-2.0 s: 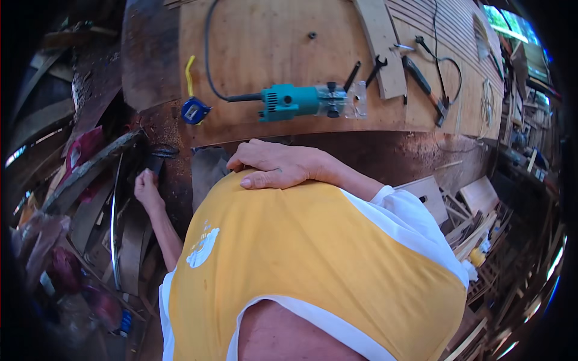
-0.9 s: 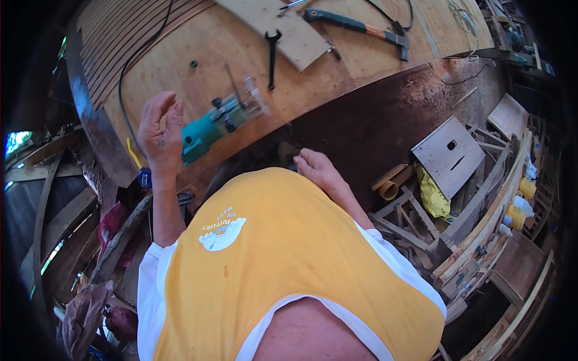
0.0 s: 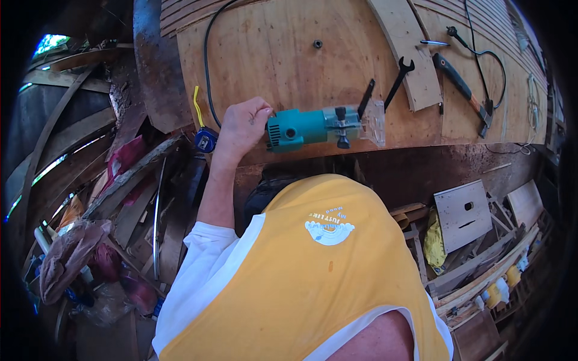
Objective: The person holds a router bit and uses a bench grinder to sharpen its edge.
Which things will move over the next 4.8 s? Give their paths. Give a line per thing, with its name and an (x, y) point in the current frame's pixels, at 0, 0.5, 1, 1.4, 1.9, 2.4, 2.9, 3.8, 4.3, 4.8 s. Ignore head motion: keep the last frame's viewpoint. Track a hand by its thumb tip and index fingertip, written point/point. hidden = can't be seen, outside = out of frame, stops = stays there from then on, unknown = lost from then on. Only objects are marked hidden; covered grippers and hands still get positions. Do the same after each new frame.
black hex collet nut: (317, 44) (317, 44) (317, 44) (317, 44) (319, 44) (329, 29) (345, 51) (328, 57) (349, 40) (338, 44)
small metal collet sleeve: hidden (272, 120) (277, 95) (281, 74) (287, 45) (312, 32) (341, 51) (320, 60) (302, 62) (299, 58)
left hand: (268, 110)/(267, 112) (267, 122)/(266, 114) (295, 55)/(297, 50) (294, 42)/(299, 38) (278, 44)/(286, 38) (304, 38)/(308, 26) (334, 59)/(339, 47) (301, 41)/(328, 50) (301, 62)/(315, 46) (303, 60)/(304, 55)
right hand: (364, 200)/(363, 202) (362, 200)/(362, 203) (375, 184)/(375, 187) (428, 102)/(427, 101) (325, 49)/(322, 34) (344, 31)/(337, 38) (357, 53)/(347, 61) (330, 66)/(335, 61) (349, 47)/(359, 42) (355, 49)/(365, 39)

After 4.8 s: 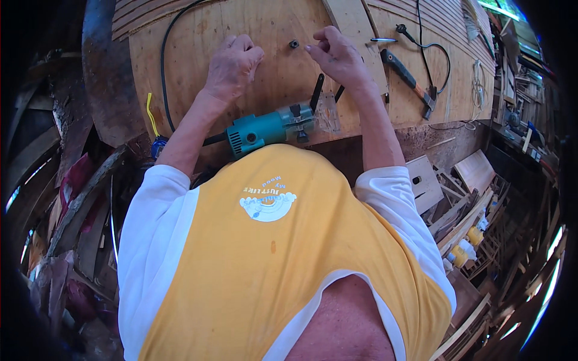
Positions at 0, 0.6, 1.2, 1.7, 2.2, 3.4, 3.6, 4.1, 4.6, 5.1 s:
left hand: (258, 60)/(259, 55) (218, 56)/(218, 53) (272, 29)/(271, 28) (394, 97)/(402, 92) (389, 144)/(398, 143) (354, 125)/(366, 114) (355, 125)/(366, 114) (356, 127)/(368, 116) (359, 127)/(368, 115) (353, 120)/(365, 111)
right hand: (309, 49)/(319, 39) (358, 127)/(359, 130) (316, 186)/(314, 186) (317, 187)/(316, 186) (361, 219)/(359, 221) (417, 273)/(417, 276) (416, 274)/(415, 277) (415, 274)/(413, 276) (415, 274)/(413, 276) (411, 278)/(410, 279)

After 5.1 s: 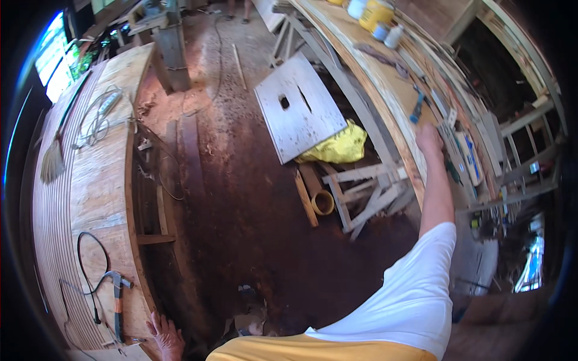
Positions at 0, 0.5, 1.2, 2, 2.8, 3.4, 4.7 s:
small steel router bit: hidden hidden (162, 309) hidden outside outside outside
left hand: (179, 333)/(168, 322) (180, 333)/(171, 322) (167, 330)/(158, 326) outside outside outside outside
right hand: (422, 133)/(424, 130) (425, 128)/(429, 128) (159, 302)/(160, 305) outside outside outside outside

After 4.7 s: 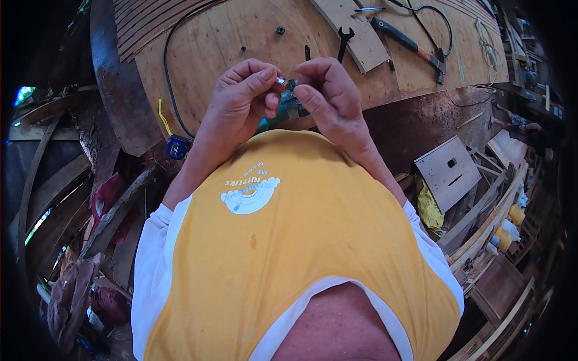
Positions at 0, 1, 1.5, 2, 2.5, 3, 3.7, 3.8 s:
small steel router bit: (281, 81) (290, 81) (295, 81) (293, 85) (292, 87) (293, 93) (294, 98) (293, 98)
left hand: (268, 69)/(275, 72) (288, 86)/(288, 90) (285, 83)/(295, 93) (292, 95)/(299, 105) (290, 95)/(292, 106) (291, 101)/(287, 105) stops
right hand: (299, 81)/(302, 77) (289, 79)/(305, 75) (311, 77)/(302, 72) (300, 87)/(297, 85) (305, 89)/(305, 75) (312, 90)/(312, 79) (305, 93)/(302, 91) (304, 94)/(301, 93)

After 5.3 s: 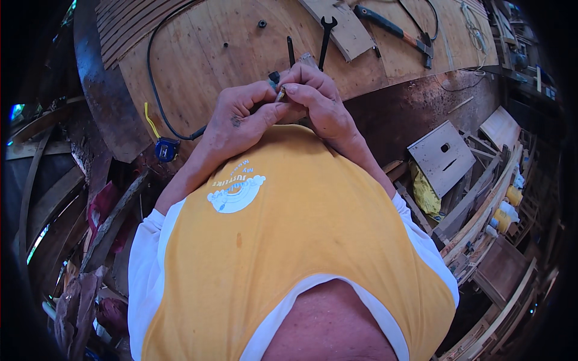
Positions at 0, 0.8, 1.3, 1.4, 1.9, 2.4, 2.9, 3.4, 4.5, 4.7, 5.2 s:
small steel router bit: (281, 94) (279, 88) (276, 85) (276, 84) (284, 96) (322, 101) (391, 109) hidden hidden hidden hidden
left hand: (282, 105)/(279, 109) (279, 101)/(273, 108) (277, 96)/(271, 105) (276, 95)/(271, 105) (285, 105)/(282, 117) (323, 111)/(320, 125) (392, 117)/(383, 129) (430, 151)/(424, 156) (471, 97)/(470, 96) (474, 112)/(474, 110) (496, 134)/(496, 134)
right hand: (289, 85)/(284, 90) (291, 73)/(280, 86) (295, 75)/(282, 86) (293, 76)/(281, 88) (295, 97)/(290, 101) (332, 106)/(325, 106) (397, 114)/(393, 113) (436, 148)/(432, 144) (437, 143)/(435, 145) (430, 156)/(428, 157) (452, 152)/(451, 153)

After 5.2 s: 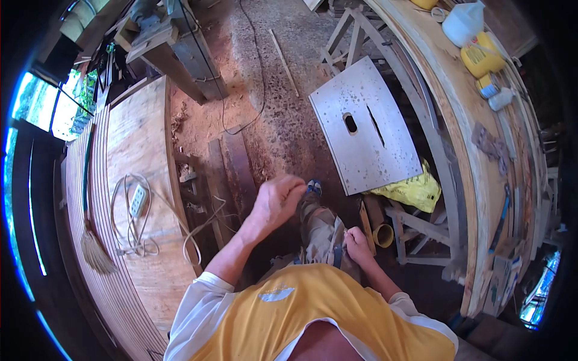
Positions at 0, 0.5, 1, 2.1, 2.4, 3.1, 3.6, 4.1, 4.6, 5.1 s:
left hand: (304, 188)/(304, 184) (290, 80)/(290, 79) outside outside outside outside outside outside outside outside
right hand: (348, 235)/(349, 238) (363, 152)/(365, 155) (341, 99)/(344, 101) (301, 20)/(302, 22) (297, 24)/(299, 26) (294, 28)/(296, 30) (288, 27)/(292, 30) (282, 25)/(286, 28) (279, 24)/(283, 25) (276, 26)/(279, 28)

